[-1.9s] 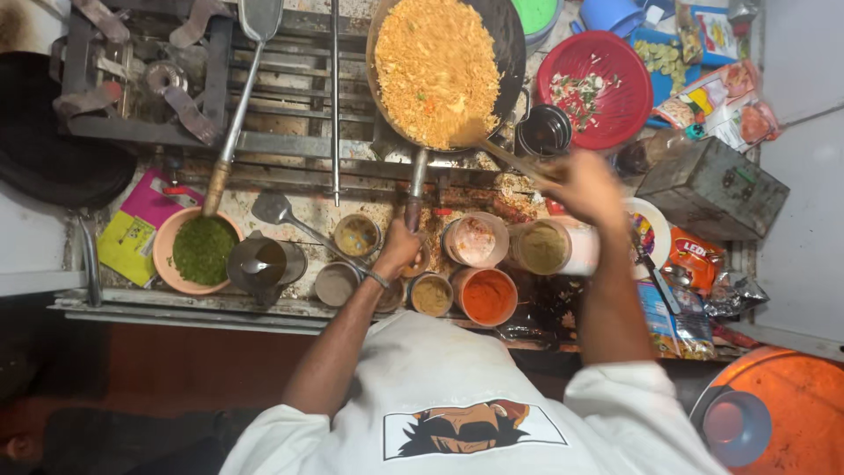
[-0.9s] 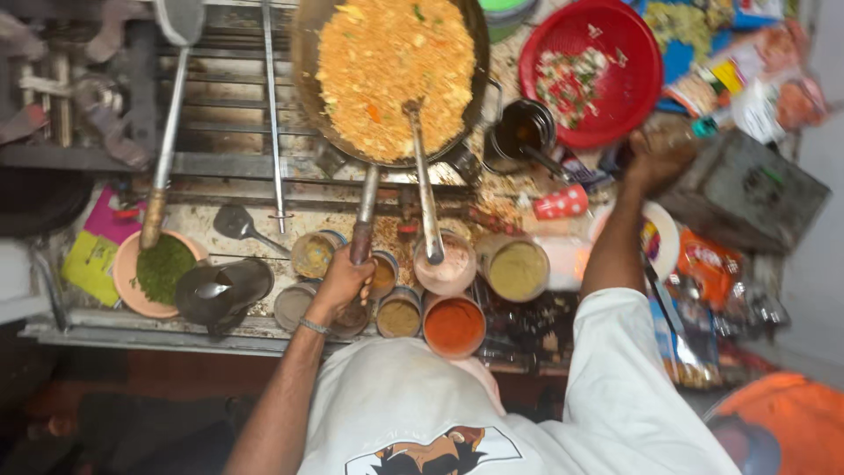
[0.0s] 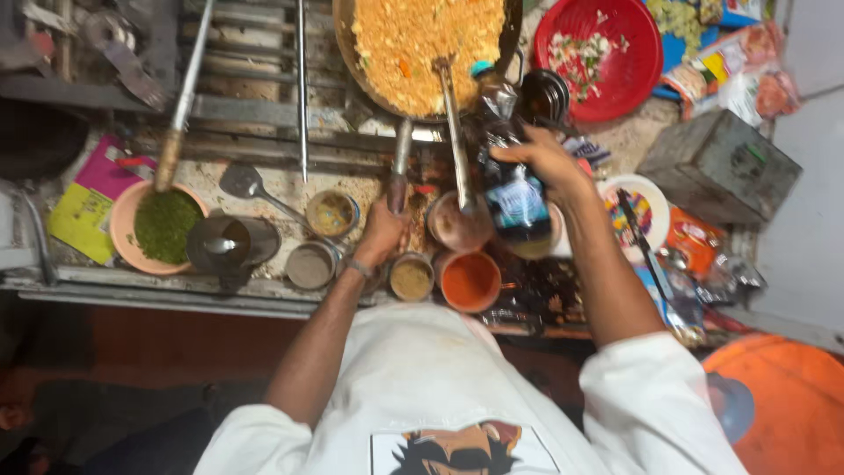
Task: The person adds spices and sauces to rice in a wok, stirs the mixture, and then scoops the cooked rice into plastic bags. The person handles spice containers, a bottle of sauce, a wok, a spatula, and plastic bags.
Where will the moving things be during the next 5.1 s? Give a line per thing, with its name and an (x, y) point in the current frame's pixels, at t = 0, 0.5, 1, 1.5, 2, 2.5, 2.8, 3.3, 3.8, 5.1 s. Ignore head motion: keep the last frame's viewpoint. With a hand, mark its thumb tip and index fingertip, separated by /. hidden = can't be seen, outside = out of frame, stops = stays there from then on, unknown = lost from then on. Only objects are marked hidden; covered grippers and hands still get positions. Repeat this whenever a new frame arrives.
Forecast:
black wok with long handle: (427, 37) (428, 26) (426, 28) (425, 28) (427, 18) (426, 25) (433, 21) (436, 27) (427, 48) (438, 40)
steel serving spatula: (454, 129) (454, 129) (454, 129) (454, 129) (454, 129) (454, 129) (454, 129) (454, 129) (484, 106) (459, 128)
dark sauce bottle with teal cap: (508, 161) (466, 175) (483, 185) (495, 166) (514, 156) (561, 162) (681, 129) (665, 143) (657, 139) (657, 139)
right hand: (496, 153)/(490, 132) (460, 160)/(463, 158) (478, 175)/(479, 169) (483, 163)/(491, 152) (493, 162)/(516, 121) (552, 169)/(576, 134) (652, 128)/(701, 116) (669, 127)/(735, 142) (519, 138)/(518, 125) (482, 153)/(496, 141)

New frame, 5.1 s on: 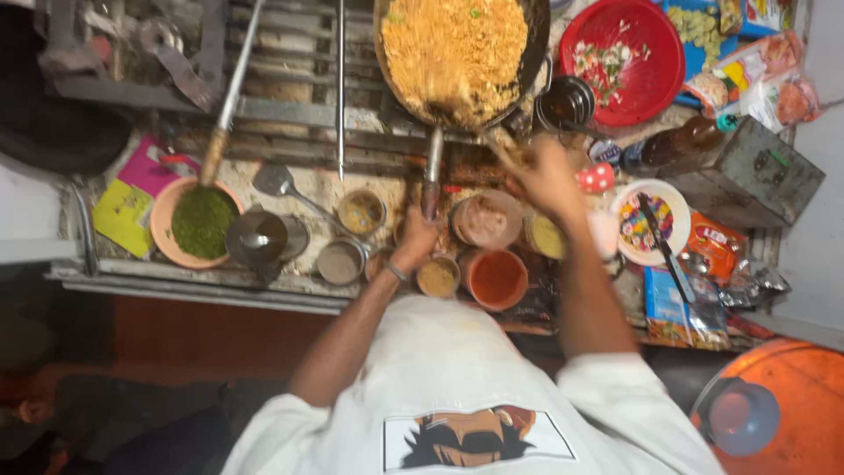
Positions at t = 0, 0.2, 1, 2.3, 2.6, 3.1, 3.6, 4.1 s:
steel serving spatula: (485, 132) (518, 99) (533, 123) (542, 129) (512, 120) (508, 100) (522, 102) (494, 131)
left hand: (441, 213)/(436, 216) (436, 211)/(432, 212) (430, 218)/(427, 213) (426, 217)/(422, 206) (426, 220)/(421, 212) stops
right hand: (508, 156)/(520, 144) (541, 155)/(534, 140) (548, 150)/(555, 130) (547, 171)/(547, 141) (533, 159)/(538, 147) (524, 135)/(530, 124) (538, 156)/(538, 134) (508, 144)/(524, 136)

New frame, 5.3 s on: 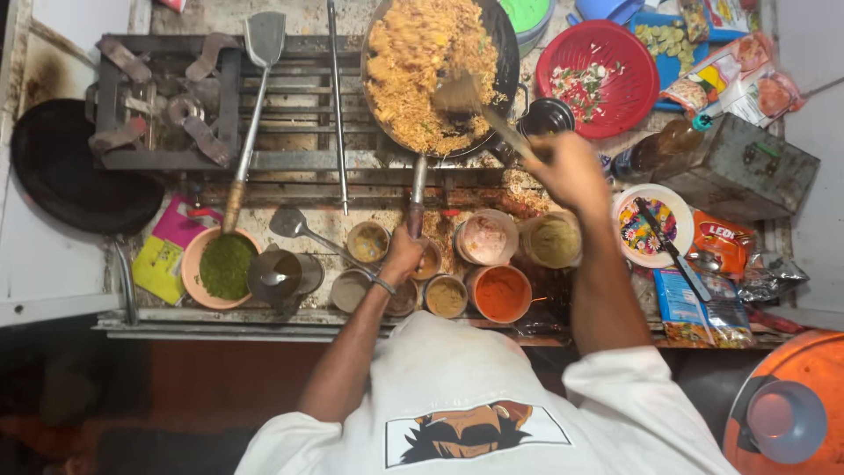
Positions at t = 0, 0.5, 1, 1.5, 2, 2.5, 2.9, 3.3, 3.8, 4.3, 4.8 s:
black wok with long handle: (439, 77) (445, 75) (437, 74) (444, 71) (439, 74) (443, 72) (448, 65) (445, 59) (450, 66) (458, 69) (451, 65)
steel serving spatula: (496, 124) (498, 131) (485, 114) (481, 157) (484, 97) (507, 167) (504, 120) (472, 116) (486, 107) (443, 130) (443, 130)
left hand: (430, 238)/(424, 227) (430, 239)/(424, 233) (430, 236)/(426, 232) (431, 234)/(426, 229) (426, 233)/(424, 229) (428, 234)/(423, 219) (432, 231)/(425, 231) (428, 231)/(425, 220) (424, 223)/(419, 220) (416, 215)/(413, 211) (404, 197)/(403, 198)
right hand: (517, 166)/(517, 148) (526, 167)/(526, 156) (507, 154)/(507, 140) (508, 176)/(505, 161) (512, 138)/(517, 126) (521, 180)/(535, 167) (528, 147)/(532, 132) (496, 151)/(500, 140) (510, 165)/(502, 155) (461, 187)/(464, 175) (438, 208)/(448, 203)

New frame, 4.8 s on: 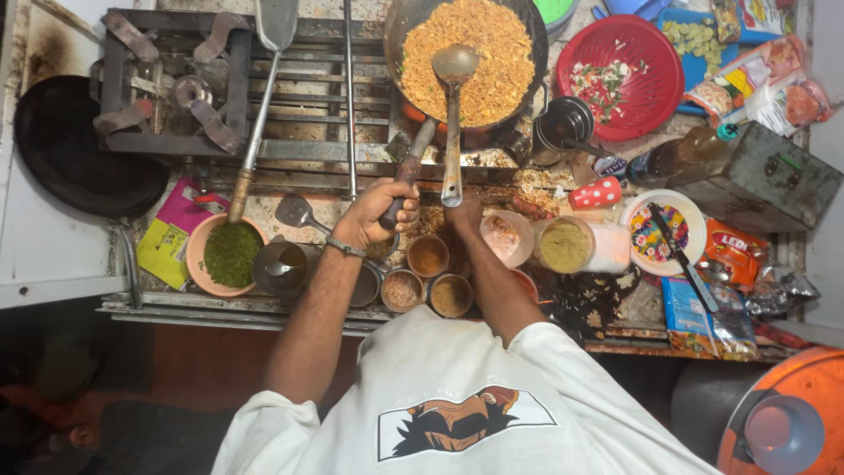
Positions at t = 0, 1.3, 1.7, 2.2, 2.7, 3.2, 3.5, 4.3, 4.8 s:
black wok with long handle: (467, 55) (468, 79) (459, 69) (456, 72) (459, 66) (458, 59) (462, 61) (459, 57) (461, 63)
steel serving spatula: (454, 121) (506, 151) (500, 98) (534, 141) (480, 124) (523, 115) (491, 103) (531, 132) (481, 133)
left hand: (413, 189)/(412, 191) (458, 236)/(453, 243) (453, 240)/(450, 245) (446, 238)/(442, 240) (445, 237)/(441, 237) (441, 236)/(437, 233) (445, 234)/(443, 233) (453, 230)/(447, 230) (455, 235)/(451, 235)
right hand: (446, 202)/(456, 198) (519, 164)/(521, 158) (526, 153)/(537, 139) (544, 182)/(543, 161) (504, 161)/(514, 159) (547, 171)/(549, 152) (518, 151)/(517, 137) (549, 177)/(551, 146) (506, 170)/(509, 166)

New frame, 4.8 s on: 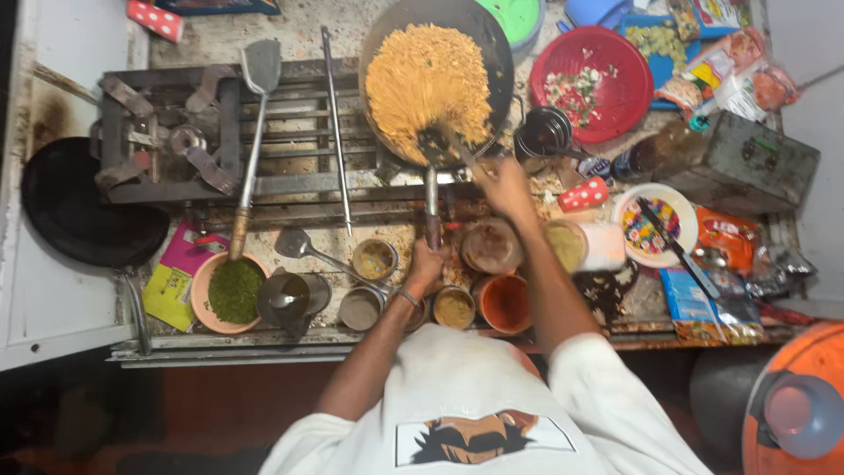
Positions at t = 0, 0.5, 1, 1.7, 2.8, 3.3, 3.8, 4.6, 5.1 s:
black wok with long handle: (437, 84) (442, 77) (445, 71) (443, 66) (399, 76) (408, 77) stops
steel serving spatula: (462, 149) (449, 135) (406, 141) stops
blue plastic packet of bags: (708, 305) (708, 305) (708, 305) (708, 305) (716, 296) (727, 303) (696, 297) (686, 293) (659, 283)
left hand: (447, 248)/(443, 249) (441, 242)/(436, 233) (407, 196)/(398, 178) (404, 205)/(392, 194) (398, 260)/(390, 252) (667, 307)/(690, 276) (670, 271)/(691, 268) (661, 273)/(678, 270) (636, 292)/(649, 288)
right hand: (489, 181)/(491, 178) (475, 205)/(476, 188) (453, 201)/(454, 209) (446, 212)/(456, 211) (713, 323)/(716, 325) (681, 299)/(678, 291) (660, 313)/(674, 309) (656, 304)/(663, 302) (807, 322)/(816, 335)

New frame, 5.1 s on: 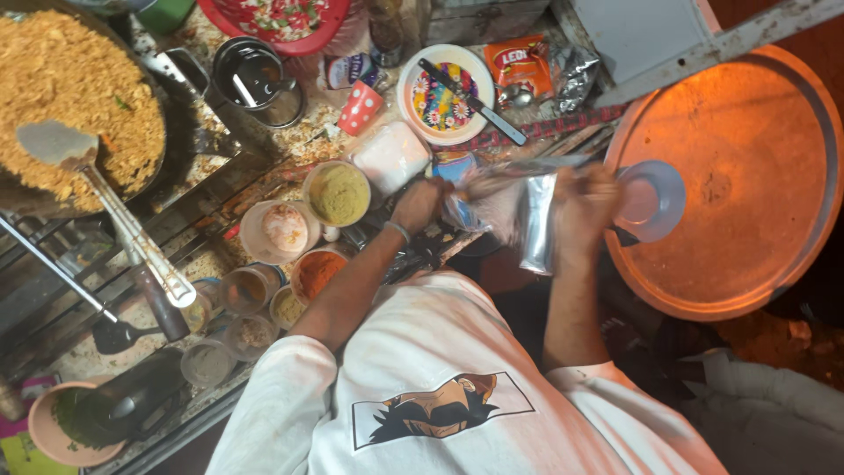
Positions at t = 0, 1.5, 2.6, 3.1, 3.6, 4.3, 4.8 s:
black wok with long handle: (59, 106) (59, 106) (59, 106) (59, 106) (59, 106) outside outside
steel serving spatula: (112, 205) (112, 205) (112, 205) (112, 205) (112, 205) (112, 205) (50, 167)
blue plastic packet of bags: (455, 182) (406, 242) stops
silver foil pouch: (527, 211) (34, 237) outside outside outside outside outside
left hand: (442, 202)/(452, 190) (94, 283)/(98, 282) outside outside outside outside outside
right hand: (556, 168)/(566, 179) (17, 292)/outside (2, 364)/outside outside outside (72, 314)/(59, 302) (28, 267)/(27, 233)

